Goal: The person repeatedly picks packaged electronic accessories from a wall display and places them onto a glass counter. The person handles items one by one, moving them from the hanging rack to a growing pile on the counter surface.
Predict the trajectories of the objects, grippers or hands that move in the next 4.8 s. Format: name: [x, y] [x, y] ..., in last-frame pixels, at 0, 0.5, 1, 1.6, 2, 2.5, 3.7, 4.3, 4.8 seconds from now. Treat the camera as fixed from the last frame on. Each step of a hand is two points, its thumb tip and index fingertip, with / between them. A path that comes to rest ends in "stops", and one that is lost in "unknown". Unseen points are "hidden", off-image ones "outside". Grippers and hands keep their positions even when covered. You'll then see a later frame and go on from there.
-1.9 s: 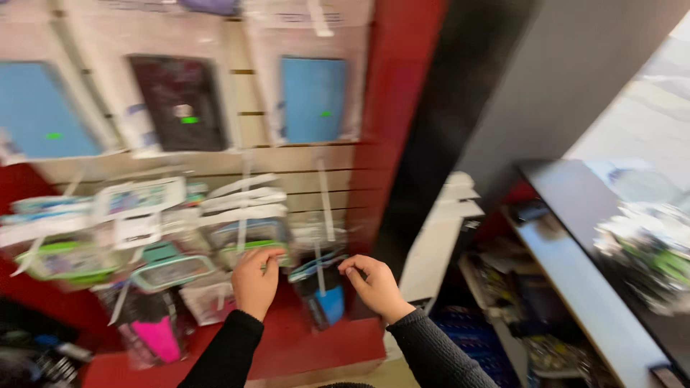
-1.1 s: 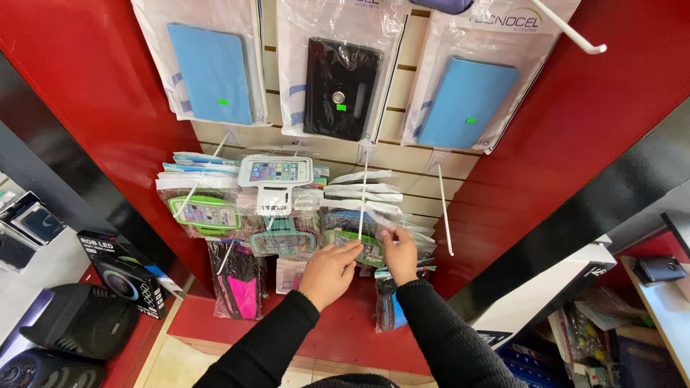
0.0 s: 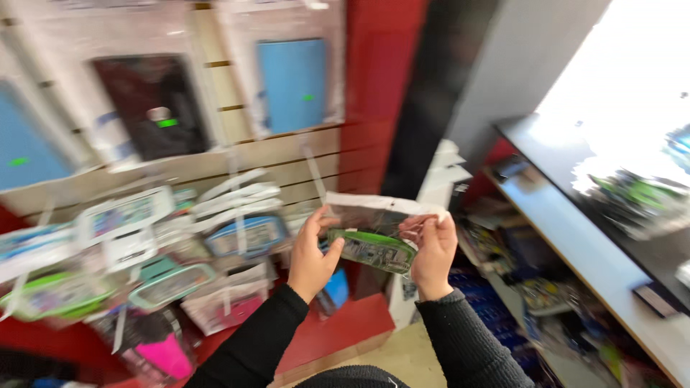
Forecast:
green armband in clear bag: [376, 240] [571, 256] outside outside outside stops
light blue armband in clear bag: [246, 235] [246, 235] [246, 235] [246, 235] [246, 235] [246, 235] [246, 235] [262, 263] [290, 265]
left hand: [338, 238]/[318, 203] [515, 247]/[512, 238] [687, 272]/[685, 269] outside [685, 263]/outside [490, 220]/[498, 225] [253, 262]/[251, 244] [243, 259]/[250, 242] [251, 232]/[253, 216]
right hand: [430, 218]/[422, 220] [669, 267]/[666, 261] outside outside outside [566, 258]/[566, 253] [272, 225]/[286, 199] [279, 234]/[276, 230] [319, 231]/[312, 227]

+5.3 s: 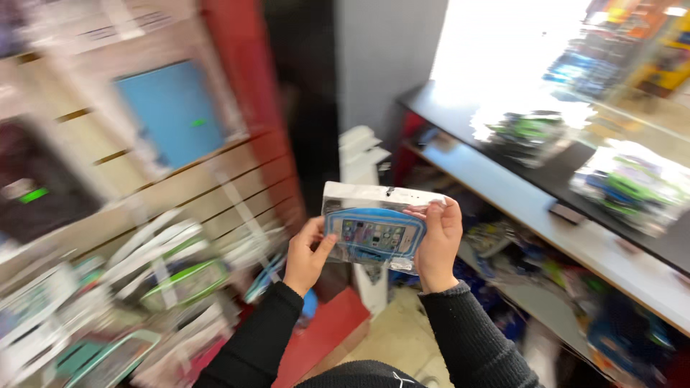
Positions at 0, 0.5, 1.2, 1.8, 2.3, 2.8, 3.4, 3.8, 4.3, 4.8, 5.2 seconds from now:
light blue armband in clear bag: [376, 231] [541, 212] [652, 181] [657, 173] stops
green armband in crinkled clear bag: [183, 283] [183, 283] [183, 283] [183, 283] [183, 283] [183, 283] [183, 283] [186, 279] [209, 294] [212, 306] [218, 316]
left hand: [332, 230]/[331, 212] [504, 192]/[504, 193] [613, 166]/[604, 155] [597, 170]/[598, 162] [469, 203]/[474, 200] [263, 273]/[269, 263] [182, 315]/[180, 291] [177, 317]/[181, 296] [168, 320]/[180, 297] [157, 327]/[155, 300] [161, 320]/[161, 315]
right hand: [434, 204]/[431, 201] [609, 218]/[607, 213] [681, 213]/outside [644, 193]/[648, 179] [486, 195]/[480, 192] [294, 268]/[295, 273] [212, 269]/[210, 249] [198, 266]/[200, 263] [196, 273]/[194, 271] [204, 278]/[191, 286] [205, 283]/[191, 294]

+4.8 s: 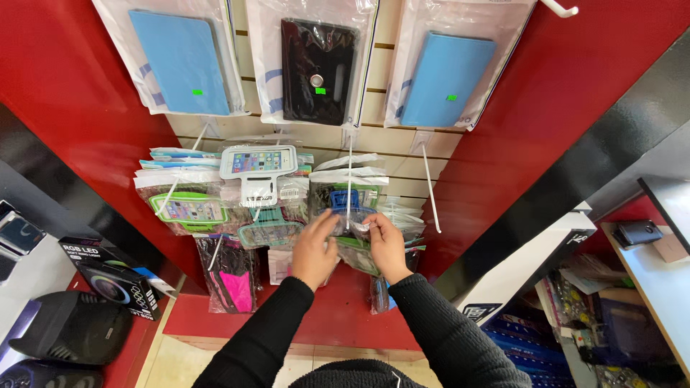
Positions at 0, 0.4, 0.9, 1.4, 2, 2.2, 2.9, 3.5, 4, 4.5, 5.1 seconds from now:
green armband in crinkled clear bag: [354, 248] [357, 260] [441, 261] [608, 326] outside outside outside outside stops
left hand: [331, 238]/[341, 218] [334, 236]/[337, 232] [421, 243]/[421, 228] [586, 297]/[585, 285] outside outside outside outside [469, 242]/[472, 262] [359, 254]/[354, 223] [353, 257]/[358, 248]
right hand: [374, 226]/[363, 225] [380, 232]/[366, 233] [512, 249]/[508, 244] outside outside outside outside outside [557, 283]/[543, 283] [398, 255]/[390, 263] [347, 195]/[352, 168]

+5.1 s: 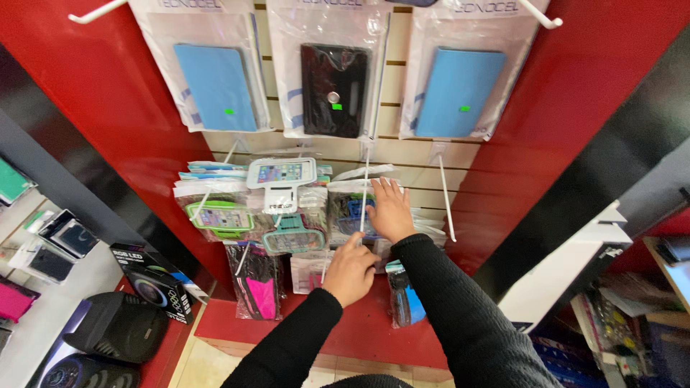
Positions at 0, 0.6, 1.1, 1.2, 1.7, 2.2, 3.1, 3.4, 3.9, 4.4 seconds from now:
dark blue armband in clear bag: [359, 213] [369, 255] [388, 264] [403, 267] [559, 307] outside outside outside stops
left hand: [372, 269]/[377, 260] [356, 243]/[356, 216] [374, 234]/[380, 238] [392, 237]/[397, 239] [561, 285]/[562, 248] outside outside outside outside [385, 244]/[382, 222]
right hand: [367, 208]/[372, 181] [373, 224]/[370, 223] [398, 260]/[401, 240] [413, 272]/[424, 244] [596, 343]/[606, 326] outside outside outside outside [462, 257]/[456, 264]

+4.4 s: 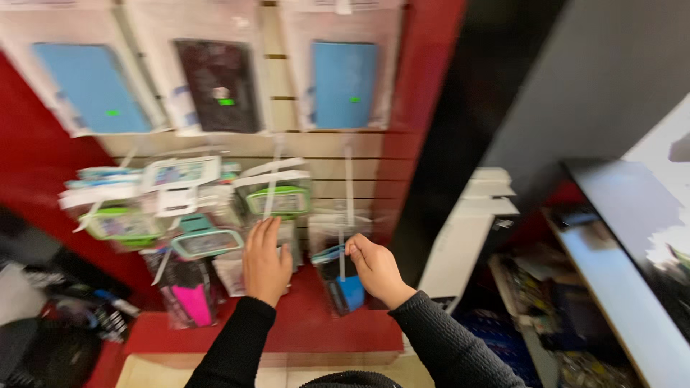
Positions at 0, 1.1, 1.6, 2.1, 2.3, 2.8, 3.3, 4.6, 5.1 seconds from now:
green armband in clear bag: [277, 199] [280, 204] [294, 258] [325, 256] [375, 267] [575, 341] outside outside outside
left hand: [280, 241]/[278, 219] [262, 254]/[269, 251] [258, 236]/[262, 219] [311, 236]/[314, 236] [369, 239]/[372, 243] [599, 322]/[604, 327] outside outside [517, 286]/[519, 285]
right hand: [355, 247]/[350, 254] [279, 195]/[289, 199] [283, 235]/[288, 233] [324, 242]/[327, 242] [396, 263]/[394, 249] [605, 377]/[610, 380] outside outside [574, 292]/[571, 282]

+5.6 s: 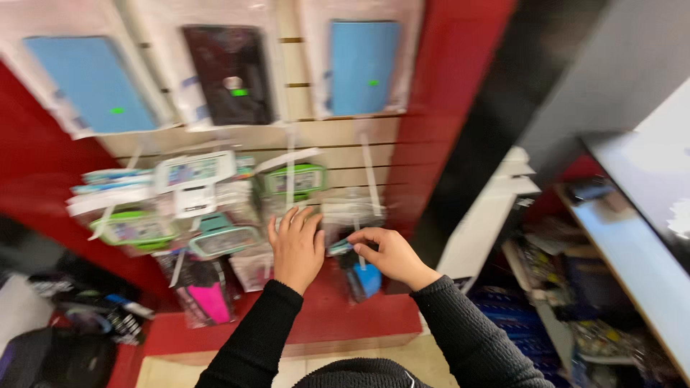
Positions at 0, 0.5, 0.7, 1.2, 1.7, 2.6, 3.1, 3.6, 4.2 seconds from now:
green armband in clear bag: [293, 180] [293, 180] [293, 180] [298, 180] [294, 224] [390, 253] [608, 319] outside outside
left hand: [320, 227]/[321, 220] [286, 249]/[293, 216] [280, 246]/[291, 217] [282, 246]/[294, 222] [281, 245]/[279, 215] [355, 247]/[351, 224] [557, 288]/[555, 295] outside outside
right hand: [358, 246]/[347, 240] [311, 211]/[310, 197] [311, 185]/[324, 160] [320, 170]/[321, 168] [318, 201]/[317, 200] [455, 243]/[456, 243] outside outside outside

